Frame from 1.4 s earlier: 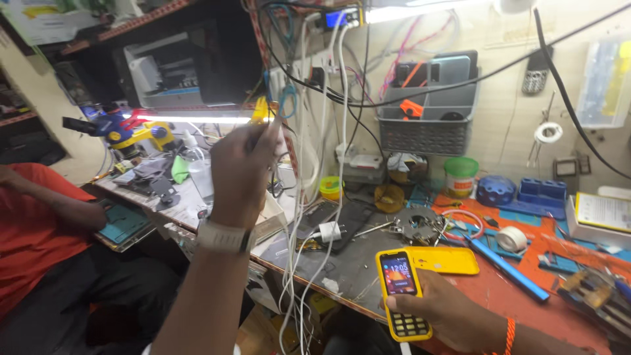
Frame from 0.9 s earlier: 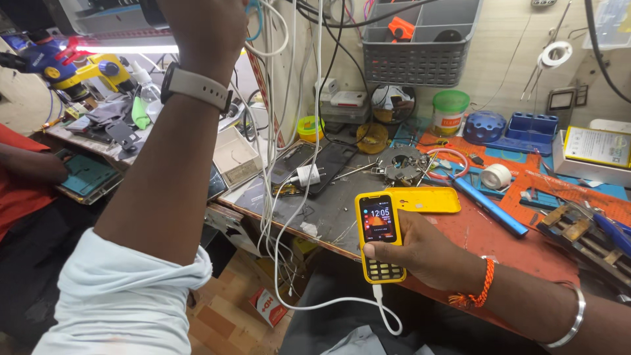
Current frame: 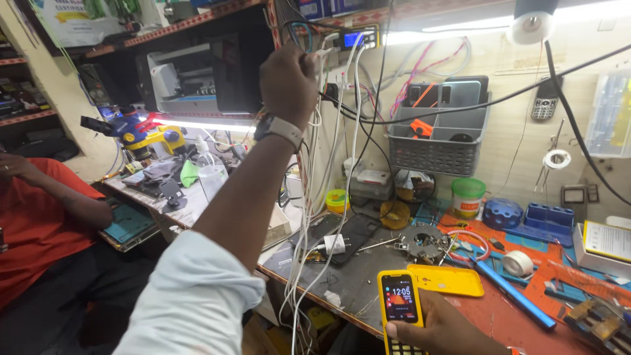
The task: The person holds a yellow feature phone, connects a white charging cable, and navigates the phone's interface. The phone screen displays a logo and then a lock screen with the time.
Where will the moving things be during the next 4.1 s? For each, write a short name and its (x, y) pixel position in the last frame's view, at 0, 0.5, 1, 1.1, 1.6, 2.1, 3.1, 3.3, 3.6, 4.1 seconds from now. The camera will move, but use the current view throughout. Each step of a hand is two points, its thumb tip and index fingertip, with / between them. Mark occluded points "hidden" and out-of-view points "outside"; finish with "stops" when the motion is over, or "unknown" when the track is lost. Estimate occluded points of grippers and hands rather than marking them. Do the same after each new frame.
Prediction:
yellow feature phone: (402, 314) (400, 314) (400, 315) (399, 316) (400, 316) (400, 317) (401, 316) (402, 317) (409, 319) (401, 332)
white charging cable: (301, 296) (310, 289) (312, 287) (311, 287) (313, 289) (314, 291) (314, 291) (346, 322) outside outside
white cable with orange plug: (306, 197) (310, 196) (310, 197) (311, 194) (311, 196) (311, 196) (311, 198) (311, 202) (311, 220) hidden
left hand: (312, 53)/(303, 60) (327, 45)/(319, 45) (332, 45)/(325, 44) (333, 46)/(327, 44) (323, 47)/(330, 38) (326, 47)/(332, 41) (329, 42)/(333, 41) (330, 43)/(334, 43) (334, 41)/(335, 39) outside/(375, 334)
right hand: (390, 331)/(400, 322) (389, 334)/(400, 327) (389, 336)/(400, 327) (389, 336)/(399, 328) (389, 337)/(400, 327) (389, 337)/(398, 328) (389, 338)/(399, 329) (391, 338)/(398, 325) (395, 326)/(398, 321) (395, 346)/(391, 336)

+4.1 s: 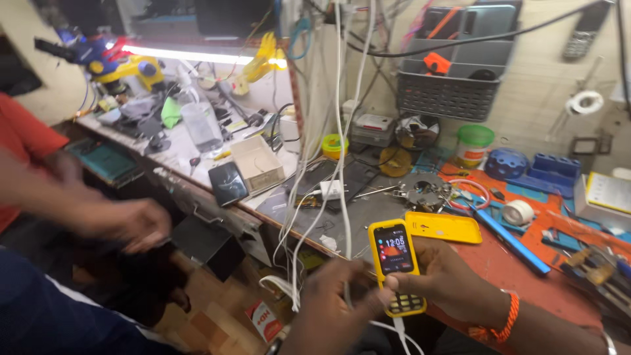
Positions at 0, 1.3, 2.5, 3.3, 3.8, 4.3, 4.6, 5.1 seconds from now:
yellow feature phone: (396, 267) (337, 258) (274, 237) (383, 309) (365, 272) (334, 238) (334, 236) (224, 200)
white charging cable: (402, 335) (380, 352) (310, 354) (314, 245) (384, 342) (375, 281) (375, 274) (352, 300)
white cable with orange plug: hidden hidden (420, 227) (434, 287) (427, 229) (393, 285) (384, 278) (374, 280)
left hand: (386, 291)/(370, 269) (335, 280)/(350, 274) (277, 250)/(296, 251) (365, 337)/(383, 305) (364, 276)/(382, 275) (335, 240)/(348, 243) (334, 236)/(345, 233) (232, 197)/(240, 193)
right hand: (389, 280)/(385, 270) (383, 329)/(362, 314) (437, 214)/(442, 199) (438, 297)/(432, 292) (463, 207)/(452, 203) (385, 295)/(394, 301) (383, 289)/(395, 296) (383, 317)/(391, 321)

